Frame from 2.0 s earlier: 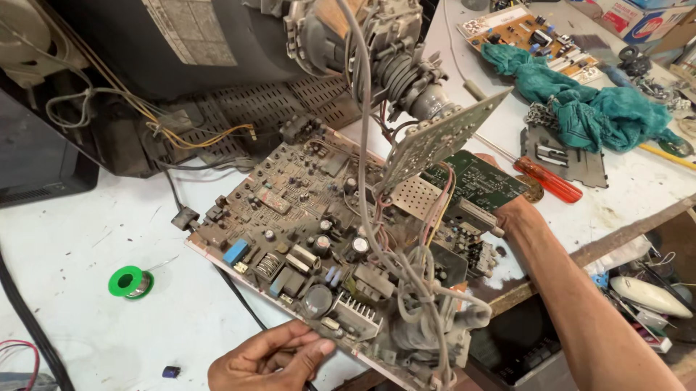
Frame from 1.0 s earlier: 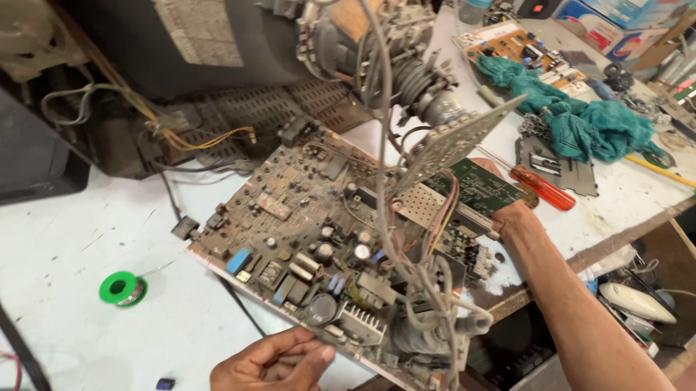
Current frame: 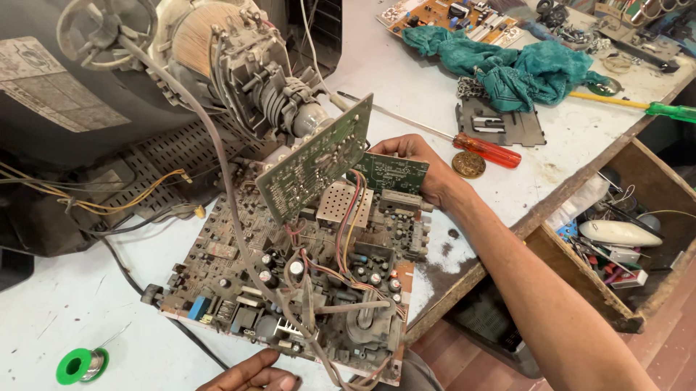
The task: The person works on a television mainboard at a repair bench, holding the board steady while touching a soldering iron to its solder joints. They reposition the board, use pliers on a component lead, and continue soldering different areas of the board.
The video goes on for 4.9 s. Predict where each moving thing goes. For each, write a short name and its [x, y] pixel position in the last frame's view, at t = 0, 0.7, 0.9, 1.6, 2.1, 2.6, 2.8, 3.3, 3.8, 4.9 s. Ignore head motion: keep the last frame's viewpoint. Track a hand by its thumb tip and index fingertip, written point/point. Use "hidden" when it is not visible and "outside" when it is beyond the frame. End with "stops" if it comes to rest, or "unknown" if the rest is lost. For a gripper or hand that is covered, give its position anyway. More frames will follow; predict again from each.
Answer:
television mainboard: [296, 266] [288, 267] [290, 268] [297, 266] [315, 265] [326, 247] [335, 250] [343, 253] [379, 275] [426, 344]
left hand: [275, 381]/[274, 349] [274, 370]/[264, 356] [274, 370]/[263, 363] [276, 365]/[267, 355] [294, 355]/[281, 344] [326, 370]/[309, 357] [335, 387]/[339, 379] outside/[340, 370] outside outside/[148, 360]
right hand: [373, 167]/[366, 164] [367, 167]/[359, 165] [367, 168]/[361, 165] [368, 167]/[360, 168] [389, 159]/[381, 161] [430, 165]/[422, 166] [434, 179]/[427, 178] [441, 188]/[433, 193] [489, 212]/[483, 199] [608, 140]/[595, 124]

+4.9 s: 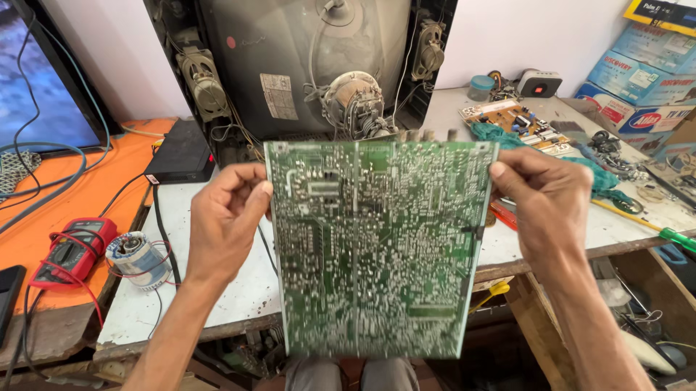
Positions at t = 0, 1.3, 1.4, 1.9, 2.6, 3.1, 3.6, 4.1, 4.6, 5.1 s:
television mainboard: [377, 248] [375, 287] [375, 282] [376, 282] [380, 280] [369, 277] stops
yellow soldering iron: [173, 365] [173, 365] [173, 365] [173, 365] [173, 365] [178, 371] outside [359, 323] [520, 224] [507, 225]
left hand: [268, 188]/[272, 179] [291, 230]/[293, 221] [291, 228]/[292, 219] [290, 238]/[288, 224] [220, 298]/[215, 282] outside/[160, 389] outside [345, 299]/[340, 271] [278, 200]/[283, 186] [280, 200]/[285, 189]
right hand: [493, 172]/[486, 161] [434, 201]/[431, 198] [432, 196]/[429, 193] [452, 203]/[440, 208] [446, 205]/[440, 209] [516, 224]/[498, 229] outside [596, 319]/[583, 310] [536, 219]/[528, 218] [519, 220]/[517, 220]

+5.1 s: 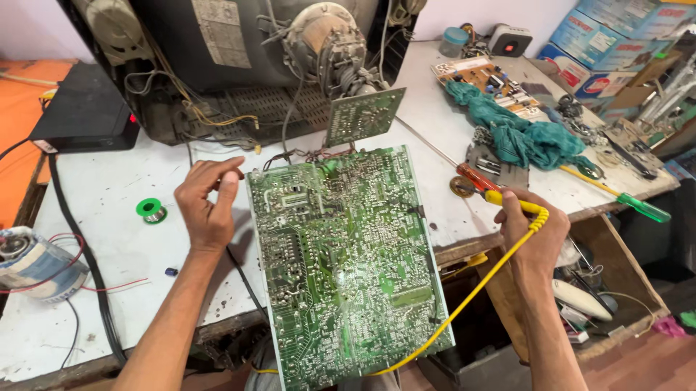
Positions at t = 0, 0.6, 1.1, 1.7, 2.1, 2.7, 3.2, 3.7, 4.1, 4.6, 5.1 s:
yellow soldering iron: [493, 197] [420, 239] [397, 228] [375, 230] [369, 234] [376, 236] [369, 235] [369, 235] [369, 234] [377, 234] [370, 233]
left hand: [236, 173]/[242, 159] [246, 174]/[251, 169] stops
right hand: [509, 192]/[504, 192] [469, 265]/[459, 247] [441, 247]/[430, 231] [408, 255]/[404, 234] [397, 261]/[397, 239] [405, 264]/[404, 243] [400, 262]/[398, 242] [398, 261]/[396, 240] [399, 262]/[396, 240] [404, 261]/[404, 241] [399, 260]/[398, 237]

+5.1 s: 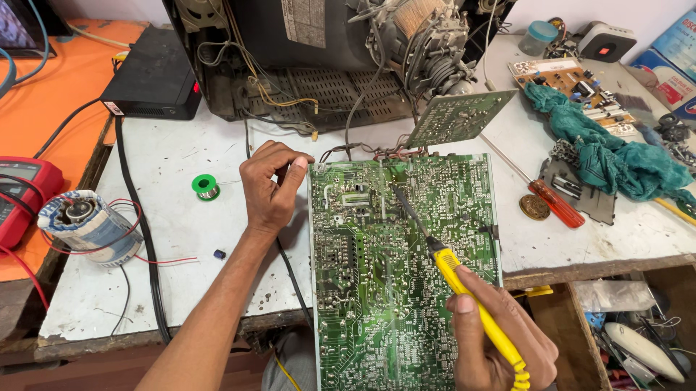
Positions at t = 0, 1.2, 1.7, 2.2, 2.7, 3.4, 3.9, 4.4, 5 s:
yellow soldering iron: [445, 258] [470, 246] [467, 242] [464, 244] [463, 244] [492, 263] stops
right hand: [467, 291]/[470, 264] [522, 270]/[499, 250] [517, 266]/[499, 247] [500, 274]/[490, 250] [501, 275]/[494, 253] [551, 287]/[525, 270] stops

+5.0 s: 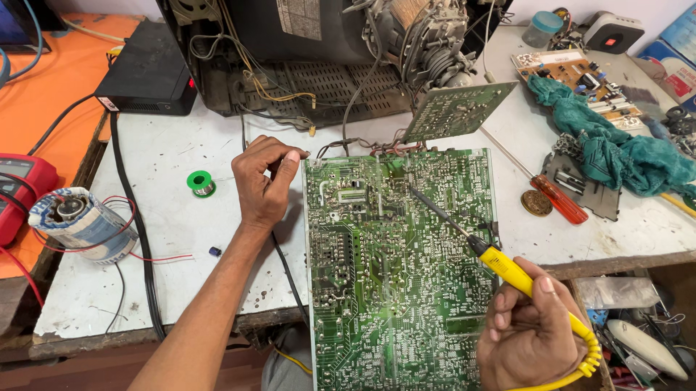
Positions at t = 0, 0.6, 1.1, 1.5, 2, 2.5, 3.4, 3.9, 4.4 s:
yellow soldering iron: [492, 257] [487, 257] [490, 258] [493, 256] [506, 260] [532, 316] [535, 356] stops
right hand: [551, 281]/[521, 264] [550, 281]/[518, 265] [552, 282]/[521, 266] [554, 283]/[523, 266] [572, 290]/[541, 267] [606, 363]/[573, 329] [597, 381]/outside [597, 385]/[548, 374] [598, 388]/[549, 389]

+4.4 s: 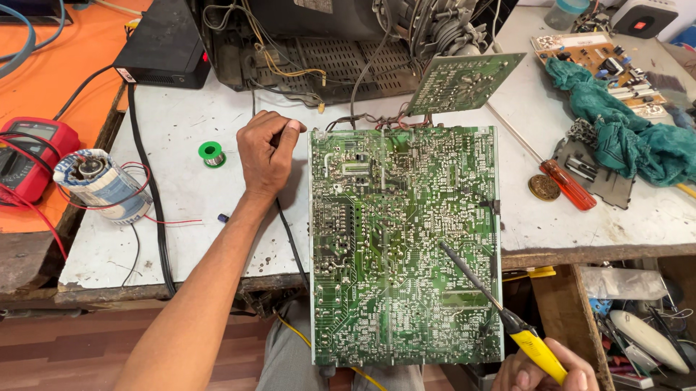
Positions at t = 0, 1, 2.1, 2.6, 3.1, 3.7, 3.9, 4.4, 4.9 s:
yellow soldering iron: [524, 338] [514, 338] [511, 336] [514, 336] [518, 332] [517, 332] [516, 332] [510, 333] [510, 334]
left hand: [296, 122]/[301, 130] [291, 127]/[280, 146] [286, 134]/[278, 142] [293, 126]/[285, 138] [289, 124]/[284, 135] [292, 124]/[288, 135] [296, 126]/[289, 138] [294, 132]/[290, 138] [298, 127]/[293, 135]
right hand: [586, 368]/[537, 367] [579, 377]/[540, 347] [571, 364]/[523, 371] [574, 367]/[528, 354] [538, 325]/[506, 326] [534, 340]/[518, 343] [578, 364]/[532, 344] [574, 371]/[543, 337] [572, 369]/[539, 335]

